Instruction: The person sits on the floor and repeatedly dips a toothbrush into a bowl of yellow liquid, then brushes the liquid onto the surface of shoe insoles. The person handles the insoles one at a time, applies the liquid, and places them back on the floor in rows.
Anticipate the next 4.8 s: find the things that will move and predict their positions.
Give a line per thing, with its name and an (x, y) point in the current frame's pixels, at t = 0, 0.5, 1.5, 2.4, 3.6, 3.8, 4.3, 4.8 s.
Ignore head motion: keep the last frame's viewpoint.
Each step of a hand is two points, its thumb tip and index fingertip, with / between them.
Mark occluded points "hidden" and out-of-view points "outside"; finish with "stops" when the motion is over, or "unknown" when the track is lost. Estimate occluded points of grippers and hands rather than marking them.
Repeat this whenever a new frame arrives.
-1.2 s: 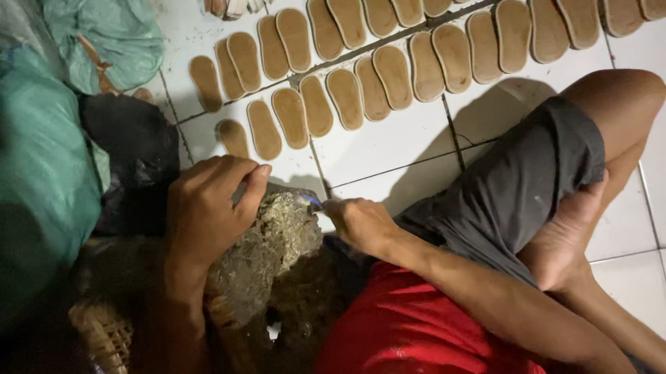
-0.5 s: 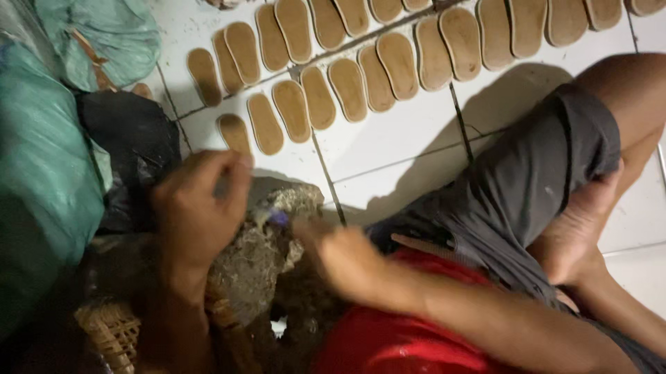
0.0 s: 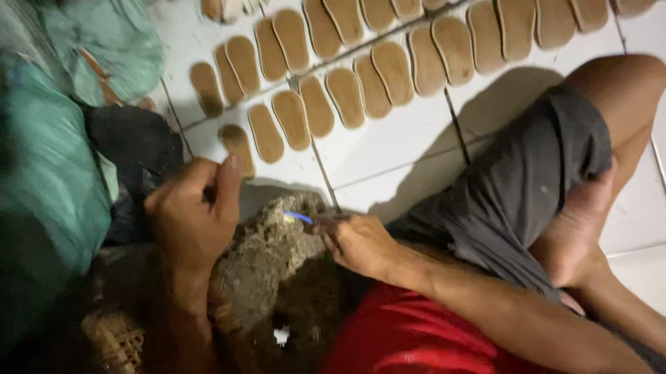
blue toothbrush: (306, 219) (313, 237) (323, 225) (309, 203) (290, 233) (305, 205) (305, 235) outside
left hand: (231, 159)/(222, 179) (244, 168)/(230, 182) (253, 170)/(240, 178) (254, 170)/(246, 171) (225, 148)/(215, 166) (226, 142)/(215, 161) (192, 140)/(183, 154) (271, 75)/(259, 75)
right hand: (330, 245)/(328, 243) (351, 250)/(333, 238) (355, 248)/(332, 225) (328, 229)/(313, 226) (309, 251)/(308, 247) (320, 259)/(324, 258) (325, 266)/(324, 271) outside

